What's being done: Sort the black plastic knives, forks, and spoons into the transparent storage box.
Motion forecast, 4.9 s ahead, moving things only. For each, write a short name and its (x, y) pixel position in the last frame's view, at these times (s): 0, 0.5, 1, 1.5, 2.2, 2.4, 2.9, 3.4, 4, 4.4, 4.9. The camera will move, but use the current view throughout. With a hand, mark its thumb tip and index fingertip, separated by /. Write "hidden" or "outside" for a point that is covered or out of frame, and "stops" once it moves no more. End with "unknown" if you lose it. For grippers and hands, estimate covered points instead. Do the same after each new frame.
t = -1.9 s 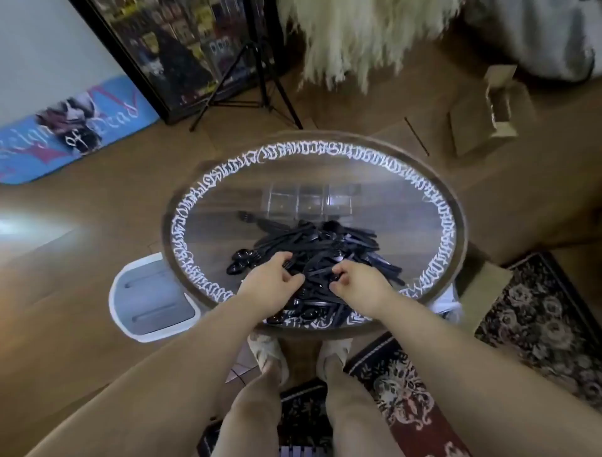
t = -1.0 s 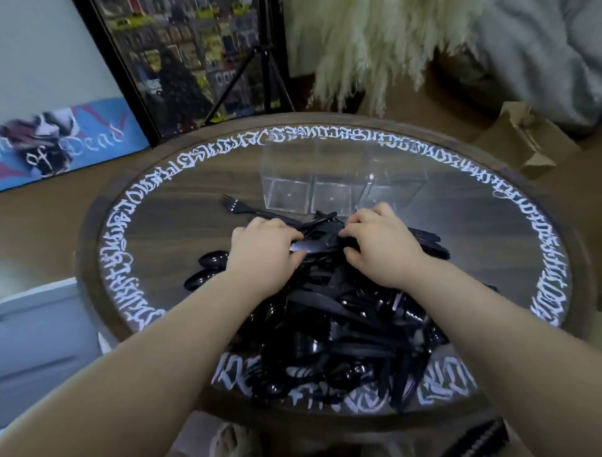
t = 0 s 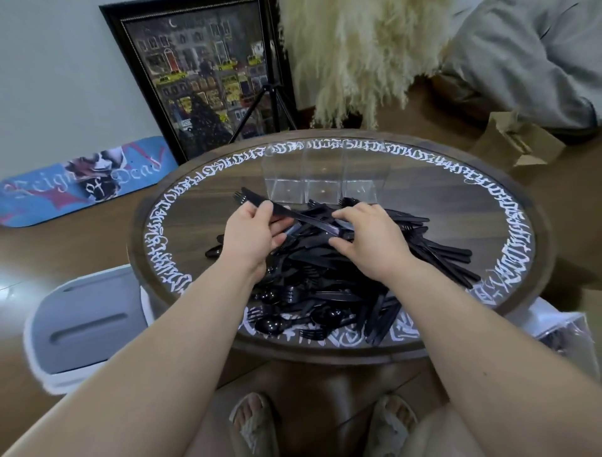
black plastic knives: (287, 212) (269, 229) (271, 216) (271, 215) (293, 217) (300, 216) (314, 213) (321, 213) (318, 214) (324, 216) (330, 208)
left hand: (270, 202)/(277, 203) (265, 220)/(269, 212) (268, 217)/(279, 204) (273, 212)/(280, 202) (292, 217)/(304, 212) (301, 216)/(313, 209) (310, 215)/(323, 213) (313, 218)/(330, 215) (304, 223)/(324, 227) (307, 232)/(316, 248) (302, 221)/(321, 213)
right hand: (327, 236)/(331, 211) (331, 265)/(333, 248) (333, 255)/(332, 231) (346, 233)/(349, 227) (357, 208)/(348, 221) (342, 211)/(333, 222) (317, 219)/(310, 215) (313, 217)/(316, 214) (313, 224)/(312, 218) (324, 208)/(322, 209) (342, 196)/(359, 174)

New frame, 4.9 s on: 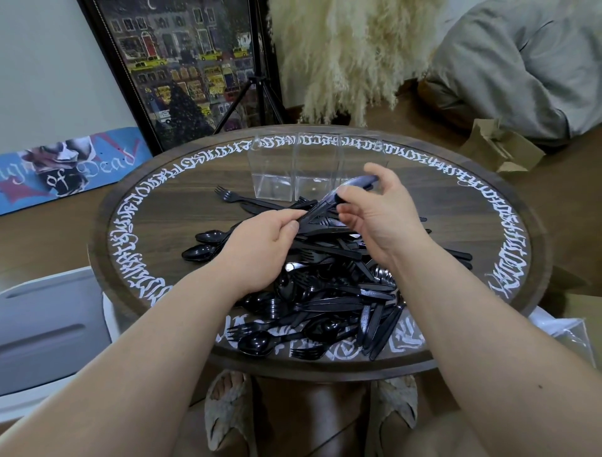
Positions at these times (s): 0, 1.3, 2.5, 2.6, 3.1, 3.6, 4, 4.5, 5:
black plastic knives: (325, 204) (313, 69) (262, 155) stops
black plastic knives: hidden hidden hidden hidden (255, 207) (252, 207) (255, 216) (229, 174) (263, 188)
left hand: (295, 218)/(315, 210) (246, 156)/(255, 133) (241, 230)/(228, 203) (243, 236)/(224, 210) (246, 241)/(234, 217) (247, 239)/(236, 219) (224, 239)/(215, 231) (226, 271)/(215, 265) (231, 262)/(227, 247)
right hand: (340, 191)/(358, 168) (334, 47)/(327, 33) (302, 199)/(284, 195) (292, 197)/(273, 192) (288, 207)/(280, 212) (255, 209)/(270, 207) (259, 219)/(267, 213) (229, 194)/(236, 193) (266, 202)/(266, 201)

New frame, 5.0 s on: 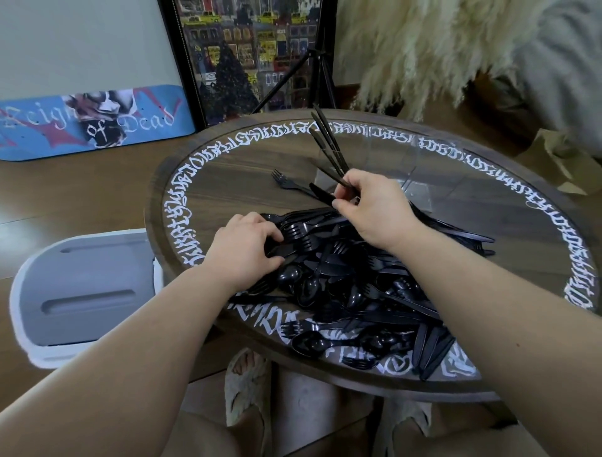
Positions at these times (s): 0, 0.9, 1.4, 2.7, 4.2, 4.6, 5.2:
black plastic knives: (340, 187) (400, 195) (395, 207) (373, 204) (340, 156) (331, 108) (336, 148)
left hand: (287, 254)/(282, 237) (287, 186)/(290, 176) (371, 181)/(377, 184) (367, 185)/(372, 194) (319, 135)/(326, 132) (306, 76)/(317, 73) (323, 132)/(324, 115)
right hand: (335, 199)/(337, 199) (393, 201)/(385, 196) (381, 202)/(384, 205) (378, 213)/(368, 228) (381, 184)/(372, 154) (372, 151)/(362, 134) (363, 146)/(361, 147)

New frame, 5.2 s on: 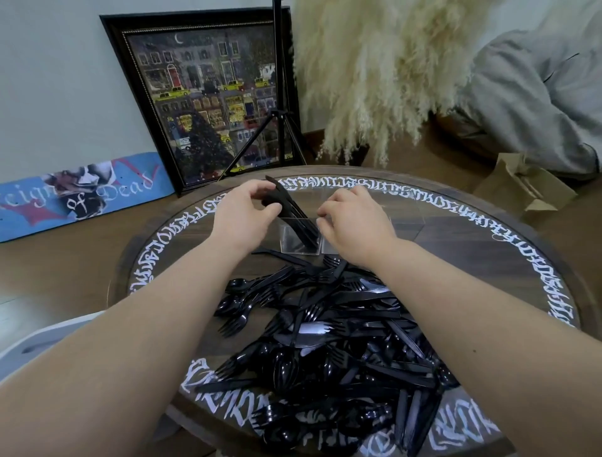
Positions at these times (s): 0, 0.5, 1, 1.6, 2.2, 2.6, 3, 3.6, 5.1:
black plastic knives: hidden hidden hidden hidden hidden hidden hidden (383, 302) (363, 302)
left hand: (277, 203)/(277, 186) (281, 189)/(265, 164) (282, 190)/(283, 179) (283, 189)/(285, 178) (279, 183)/(287, 180) (274, 181)/(289, 182) (268, 188)/(264, 168) (351, 320)/(350, 293) (349, 324)/(334, 281)
right hand: (317, 212)/(317, 209) (311, 198)/(314, 201) (294, 186)/(289, 180) (291, 184)/(294, 191) (288, 187)/(287, 190) (289, 186)/(291, 190) (301, 191)/(305, 181) (419, 309)/(414, 294) (387, 300)/(382, 292)

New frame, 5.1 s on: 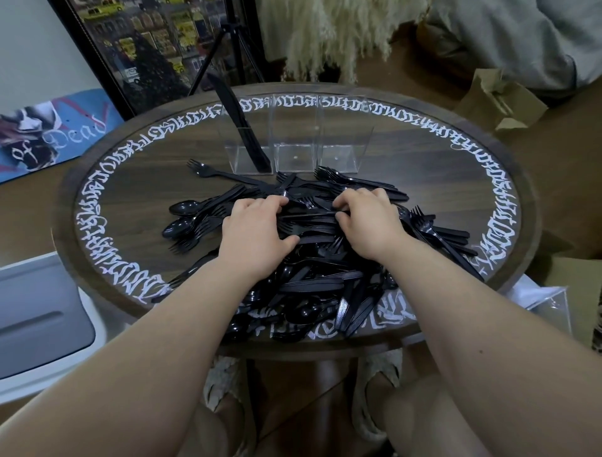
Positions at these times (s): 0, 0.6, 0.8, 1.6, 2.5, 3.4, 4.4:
black plastic knives: (315, 214) (326, 189) (326, 189) (312, 170) (279, 172) (288, 163) (295, 182)
left hand: (299, 233)/(285, 194) (303, 246)/(298, 234) (296, 245)/(300, 233) (269, 197)/(251, 185) (271, 180)/(281, 181) (270, 187)/(276, 174) (286, 196)/(298, 187)
right hand: (337, 208)/(335, 203) (349, 195)/(347, 191) (349, 198)/(344, 190) (324, 192)/(320, 188) (290, 186)/(287, 178) (296, 179)/(294, 177) (305, 173)/(298, 172)

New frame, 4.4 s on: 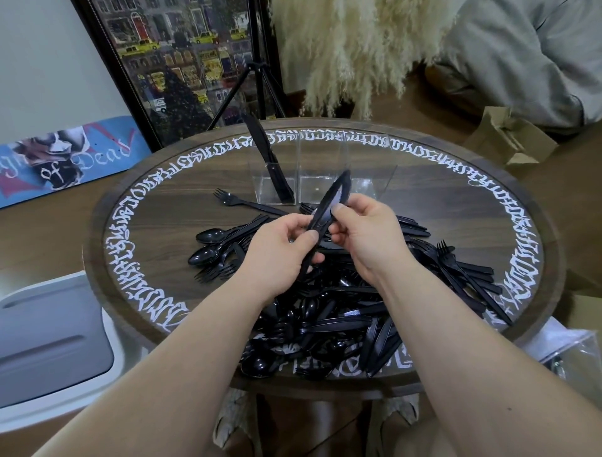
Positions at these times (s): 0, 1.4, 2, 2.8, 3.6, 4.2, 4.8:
black plastic knives: (323, 217) (320, 135) (265, 155) (271, 156) stops
black plastic knives: hidden hidden hidden (372, 239) (393, 209) (369, 229) (400, 207)
left hand: (314, 230)/(326, 222) (241, 174)/(245, 143) (242, 180)/(248, 147) (338, 255)/(337, 230) (322, 244)/(322, 231) (331, 244)/(326, 223) (348, 249)/(352, 236)
right hand: (332, 208)/(327, 208) (336, 122)/(328, 116) (267, 137)/(265, 138) (405, 238)/(396, 235) (402, 215)/(401, 214) (370, 238)/(367, 227) (397, 219)/(407, 221)

